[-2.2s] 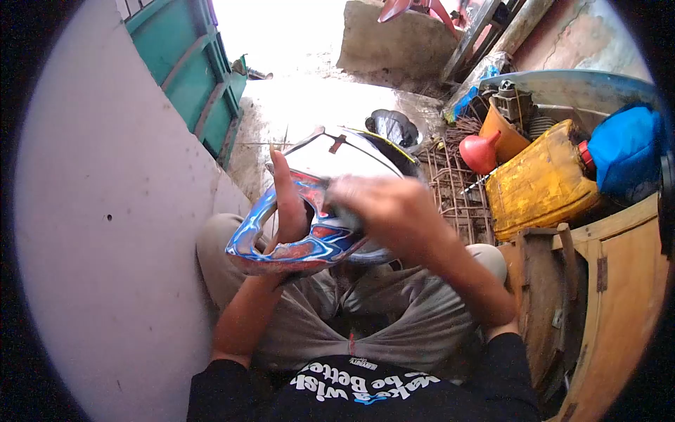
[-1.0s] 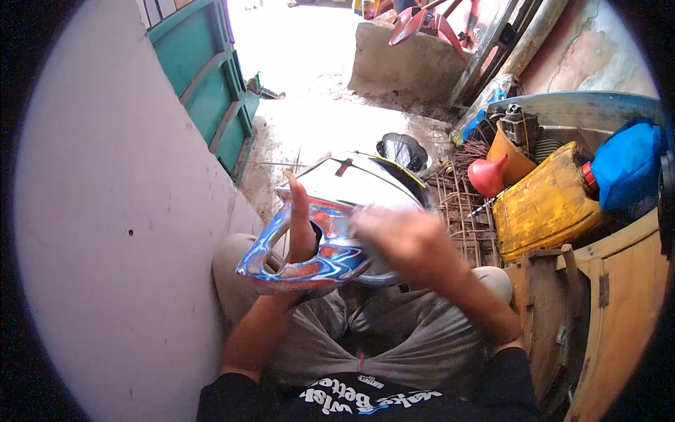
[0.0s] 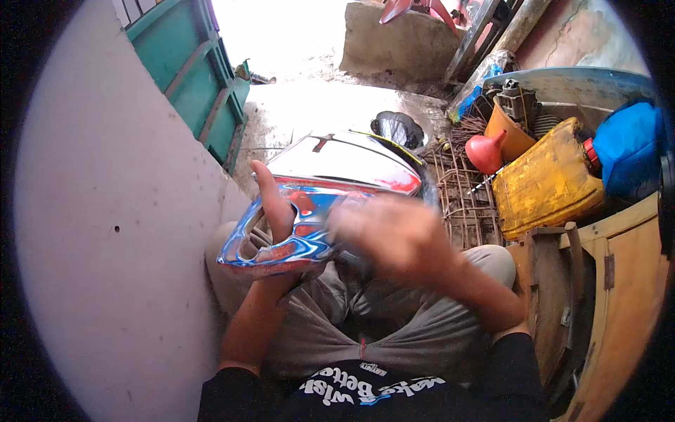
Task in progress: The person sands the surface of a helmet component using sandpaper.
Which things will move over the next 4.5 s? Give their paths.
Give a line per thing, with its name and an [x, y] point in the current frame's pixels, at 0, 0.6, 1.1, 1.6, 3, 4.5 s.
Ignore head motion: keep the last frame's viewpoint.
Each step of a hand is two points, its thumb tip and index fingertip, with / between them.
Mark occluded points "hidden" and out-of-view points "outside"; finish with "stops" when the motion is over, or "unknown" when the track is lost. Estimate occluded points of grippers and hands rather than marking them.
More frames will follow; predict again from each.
folded grey sandpaper: [337, 232] [345, 226] [307, 250] [366, 183] [349, 201] [358, 193]
left hand: [246, 159]/[310, 144] [252, 156]/[317, 150] [268, 153]/[320, 149] [257, 152]/[326, 147] [235, 147]/[300, 139] [260, 155]/[318, 145]
right hand: [353, 236]/[339, 217] [361, 231]/[349, 214] [343, 263]/[325, 247] [372, 201]/[361, 183] [372, 215]/[358, 198] [369, 205]/[358, 187]

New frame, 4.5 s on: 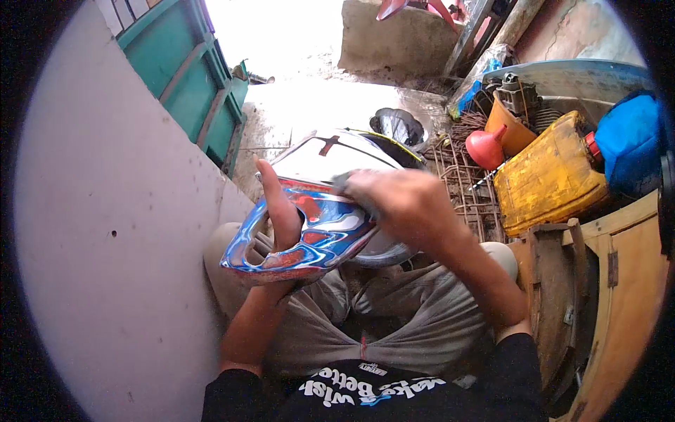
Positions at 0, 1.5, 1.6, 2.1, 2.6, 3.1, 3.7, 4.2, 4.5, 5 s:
blue, red and white painted helmet shell piece: [316, 206] [310, 201] [309, 202] [299, 195] [301, 193] [307, 198] [306, 198] [314, 200] [321, 202] [321, 206]
folded grey sandpaper: [353, 193] [379, 171] [327, 221] [380, 174] [349, 203] [320, 227] [320, 228] [375, 170] [378, 172] [337, 209]
left hand: [253, 157]/[313, 145] [237, 152]/[308, 142] [236, 157]/[301, 148] [228, 160]/[293, 147] [225, 153]/[286, 144] [221, 156]/[285, 143] [216, 156]/[279, 142] [235, 153]/[298, 147] [246, 154]/[313, 143] [258, 159]/[331, 148]
right hand: [365, 205]/[354, 187] [381, 183]/[372, 170] [352, 231]/[341, 218] [387, 186]/[380, 173] [370, 213]/[357, 193] [352, 249]/[331, 226] [352, 243]/[338, 228] [386, 181]/[375, 167] [380, 187]/[373, 172] [360, 218]/[344, 201]

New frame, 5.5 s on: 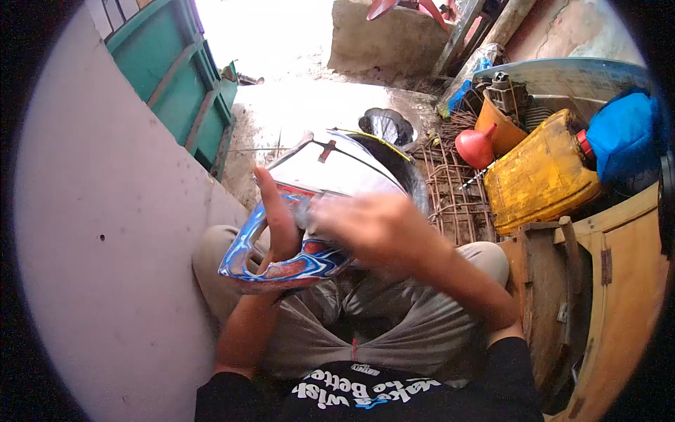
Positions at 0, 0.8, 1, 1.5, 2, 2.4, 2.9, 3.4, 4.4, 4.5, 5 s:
blue, red and white painted helmet shell piece: [311, 207] [316, 208] [312, 206] [312, 205] [310, 205] [313, 205] [322, 200] [310, 214] [320, 185] [319, 190] [328, 191]
folded grey sandpaper: [306, 216] [365, 171] [312, 218] [319, 221] [355, 175] [318, 211] [354, 168] [324, 205] [370, 171] [362, 177] [349, 181]
left hand: [254, 164]/[313, 158] [247, 163]/[303, 149] [245, 159]/[318, 148] [251, 161]/[317, 153] [244, 159]/[319, 149] [248, 157]/[322, 154] [250, 151]/[321, 151] [242, 149]/[326, 153] [253, 125]/[332, 122] [253, 129]/[332, 128] [260, 147]/[337, 144]
right hand: [338, 226]/[320, 212] [363, 185]/[361, 168] [337, 229]/[323, 216] [344, 229]/[329, 216] [359, 183]/[353, 167] [346, 212]/[332, 197] [360, 188]/[359, 180] [341, 213]/[331, 197] [368, 176]/[356, 159] [365, 182]/[350, 164] [359, 188]/[343, 169]

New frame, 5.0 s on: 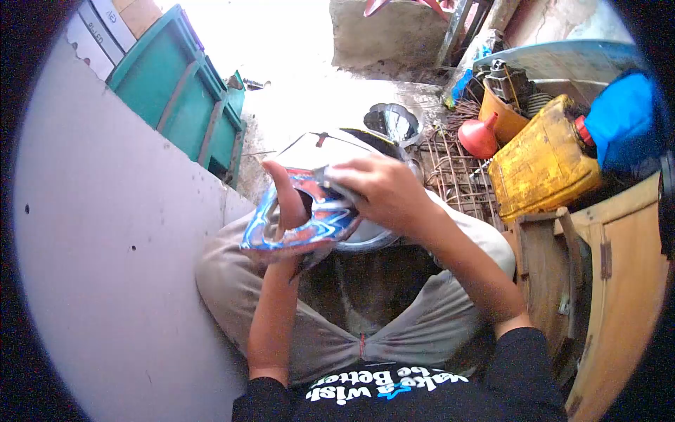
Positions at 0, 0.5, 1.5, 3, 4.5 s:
blue, red and white painted helmet shell piece: [321, 195] [318, 186] [313, 188] [310, 189] [305, 188]
folded grey sandpaper: [337, 186] [336, 171] [321, 220] [313, 210] [313, 203]
left hand: [259, 162]/[327, 153] [264, 159]/[330, 155] [263, 164]/[320, 154] [253, 170]/[317, 157] [246, 168]/[312, 148]
right hand: [347, 191]/[331, 176] [349, 185]/[325, 161] [333, 215]/[314, 198] [335, 208]/[323, 195] [334, 210]/[326, 199]

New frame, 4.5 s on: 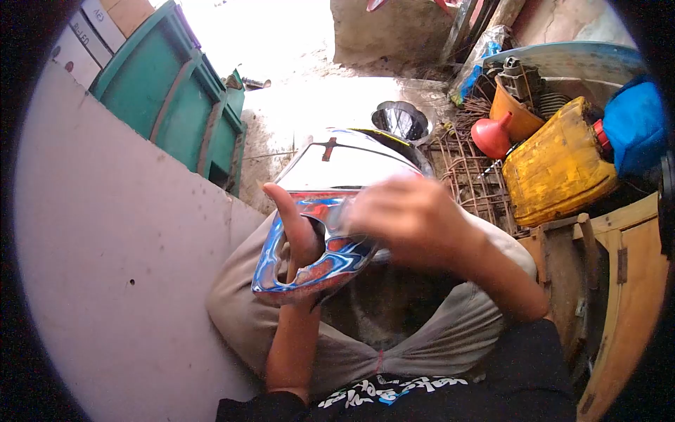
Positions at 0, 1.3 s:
folded grey sandpaper: [342, 223] [379, 194]
right hand: [366, 230]/[356, 219] [384, 202]/[372, 185]

